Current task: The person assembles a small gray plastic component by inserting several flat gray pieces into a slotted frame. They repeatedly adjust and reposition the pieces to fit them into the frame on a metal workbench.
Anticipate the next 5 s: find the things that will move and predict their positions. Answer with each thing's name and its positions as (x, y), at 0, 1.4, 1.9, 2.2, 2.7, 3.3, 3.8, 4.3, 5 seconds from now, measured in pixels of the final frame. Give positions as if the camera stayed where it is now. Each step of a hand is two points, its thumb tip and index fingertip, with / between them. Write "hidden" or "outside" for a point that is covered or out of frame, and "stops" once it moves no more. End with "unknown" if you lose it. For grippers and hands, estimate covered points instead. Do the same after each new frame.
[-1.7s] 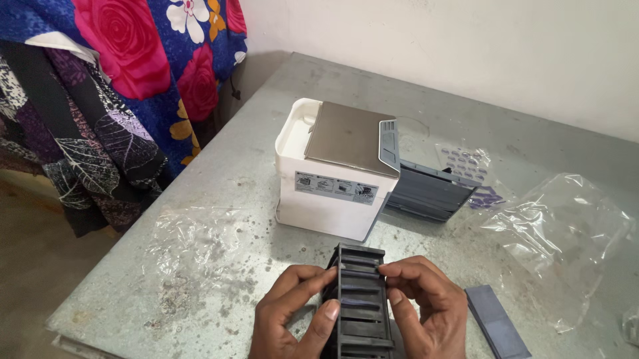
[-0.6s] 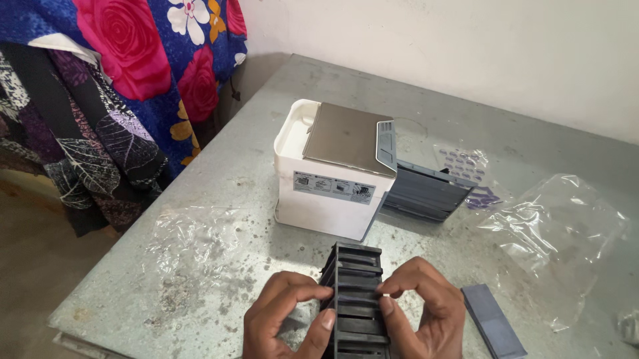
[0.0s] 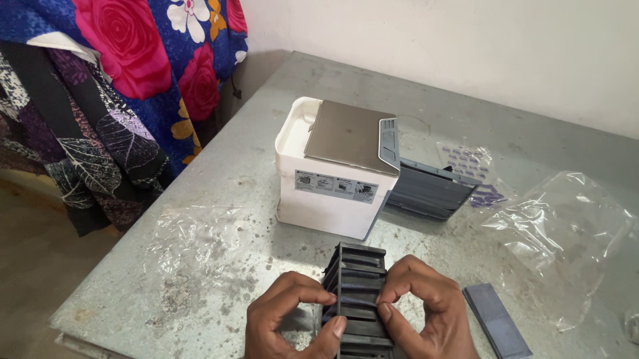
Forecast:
black slotted plastic frame: (359, 305) (368, 304) (364, 303) (364, 305) (359, 304) (358, 305) (361, 307) (370, 309) (409, 319)
left hand: (336, 320)/(330, 303) (348, 311)/(336, 302) (341, 310)/(333, 290) (342, 311)/(335, 300) (350, 279)/(341, 277) (340, 293)/(337, 292) (355, 280)/(358, 266) (353, 314)/(353, 286) (370, 318)/(372, 299)
right hand: (382, 306)/(385, 308) (382, 307)/(385, 306) (382, 306)/(385, 305) (382, 306)/(385, 305) (382, 287)/(381, 282) (379, 292)/(380, 293) (386, 287)/(385, 284) (405, 333)/(395, 293) (457, 319)/(448, 316)

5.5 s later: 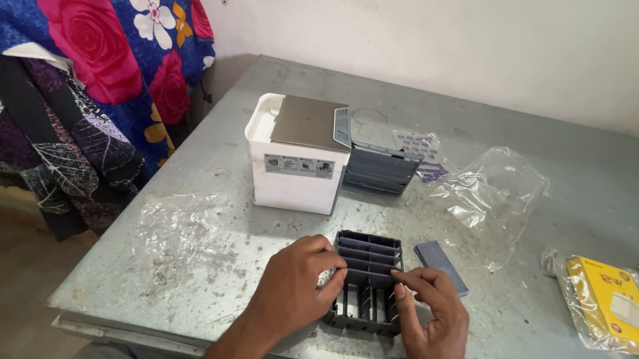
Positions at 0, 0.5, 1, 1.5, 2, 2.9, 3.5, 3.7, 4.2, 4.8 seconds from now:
left hand: (342, 276)/(338, 272) (350, 272)/(342, 253) (351, 265)/(341, 240) (351, 264)/(343, 233) (350, 264)/(337, 239) (345, 273)/(340, 245) (354, 292)/(347, 264) (359, 301)/(344, 256) (368, 308)/(347, 251) (365, 302)/(348, 247)
right hand: (399, 287)/(396, 274) (394, 290)/(394, 265) (379, 294)/(387, 254) (367, 296)/(381, 242) (355, 296)/(370, 244) (362, 296)/(388, 243) (360, 310)/(384, 256) (356, 319)/(391, 259) (353, 318)/(387, 260) (349, 311)/(380, 248)

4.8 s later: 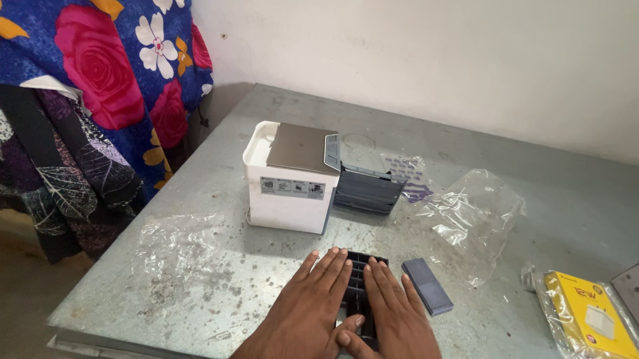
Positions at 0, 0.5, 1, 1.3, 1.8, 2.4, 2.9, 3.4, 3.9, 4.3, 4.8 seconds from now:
flat gray filter sheet: (427, 285) (427, 285) (425, 283) (423, 282) (427, 289) (417, 290) (405, 300) (414, 300) (417, 299) (423, 295) (448, 296)
stack of gray filter sheets: (426, 287) (426, 287) (426, 287) (425, 284) (426, 292) (416, 293) (405, 302) (413, 302) (405, 295) stops
left hand: (357, 319)/(341, 265) (346, 303)/(335, 248) (303, 264)/(315, 255) (302, 262)/(317, 257) (303, 264)/(318, 257) (302, 263)/(318, 257) (302, 264)/(318, 258) (303, 264)/(317, 257) (305, 263)/(319, 257) (304, 263)/(319, 256) (304, 267)/(313, 255)
right hand: (341, 329)/(371, 266) (391, 320)/(406, 270) (419, 297)/(432, 282) (419, 297)/(431, 283) (417, 301)/(434, 284) (436, 293)/(433, 286) (420, 301)/(422, 290) (409, 313)/(420, 290) (408, 317)/(416, 284) (421, 301)/(435, 277) (467, 309)/(455, 305)

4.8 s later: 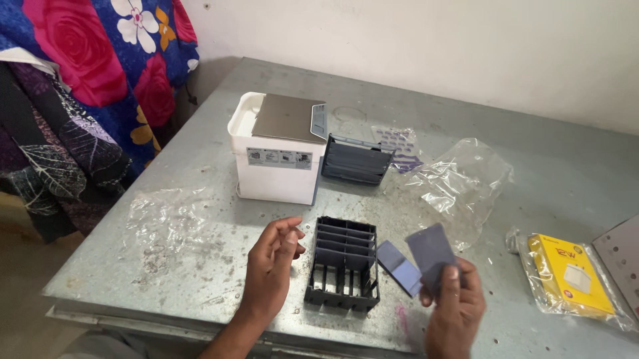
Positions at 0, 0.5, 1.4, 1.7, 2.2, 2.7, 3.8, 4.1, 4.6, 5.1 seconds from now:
flat gray filter sheet: (434, 258) (395, 253) (360, 257) (353, 257) (343, 247) (323, 226) (307, 208) (313, 216) (321, 228) (322, 229)
left hand: (293, 234)/(302, 224) (320, 261)/(317, 247) (323, 257)/(328, 251) (321, 255)/(324, 249) (309, 249)/(315, 248) (289, 234)/(299, 234) (277, 231)/(287, 235) (283, 237)/(294, 242) (288, 244)/(295, 243) (288, 247)/(293, 244)
right hand: (452, 269)/(440, 266) (409, 262)/(402, 258) (387, 270)/(392, 245) (382, 272)/(385, 256) (383, 264)/(385, 247) (407, 260)/(394, 244) (368, 313)/(375, 303) (370, 315)/(375, 305) (378, 312)/(386, 306) (368, 288)/(385, 273)

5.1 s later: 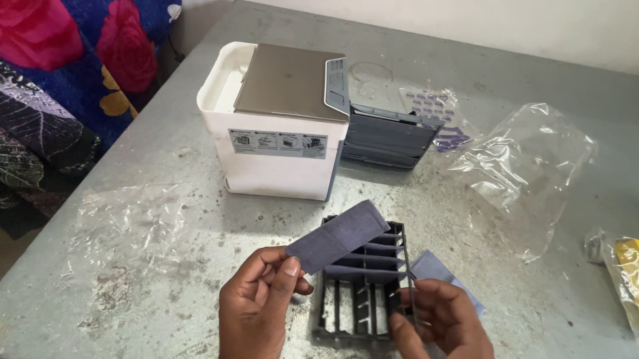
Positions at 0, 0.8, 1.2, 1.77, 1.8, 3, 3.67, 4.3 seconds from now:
black slotted plastic frame: (363, 279) (367, 298) (366, 297) (365, 297) (365, 297) (363, 322) (335, 289) (336, 287)
flat gray filter sheet: (337, 236) (339, 237) (340, 239) (341, 242) (341, 242) (430, 253) (437, 283) (431, 292)
left hand: (293, 263)/(300, 256) (293, 261)/(302, 266) (295, 263)/(304, 267) (297, 264)/(306, 269) (297, 263)/(306, 269) outside/(333, 276) outside/(319, 266) outside/(322, 269)
right hand: (397, 309)/(419, 288) (428, 299)/(426, 263) (429, 289)/(426, 258) (425, 288)/(420, 258) (425, 288)/(419, 258) (446, 276)/(433, 262) (451, 305)/(447, 291) (435, 294)/(433, 289)

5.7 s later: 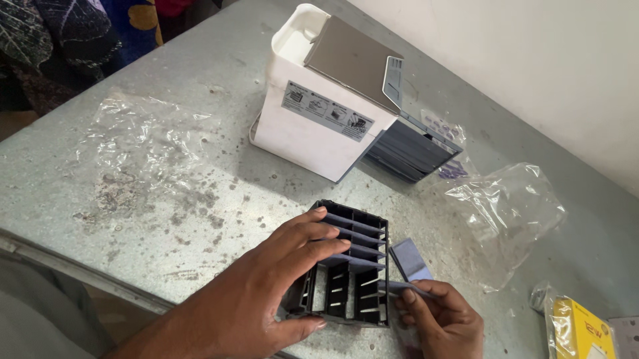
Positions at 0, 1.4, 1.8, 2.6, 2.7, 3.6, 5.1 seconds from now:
black slotted plastic frame: (344, 265) (345, 266) (353, 263) (370, 260) (370, 260) (374, 270) (373, 272)
flat gray filter sheet: (404, 289) (434, 246) (475, 255) (433, 238) (423, 242) (404, 229) (386, 261)
left hand: (323, 332)/(343, 249) (311, 258)/(319, 209) (322, 312)/(340, 246) (318, 253)/(324, 238) (322, 252)/(328, 238) (354, 260)/(354, 220) (345, 247)/(346, 245)
right hand: (410, 294)/(411, 287) (444, 263)/(437, 257) (476, 285)/(485, 280) (455, 278)/(454, 271) (452, 282)/(451, 272) (435, 260)/(438, 249) (399, 284)/(416, 266)

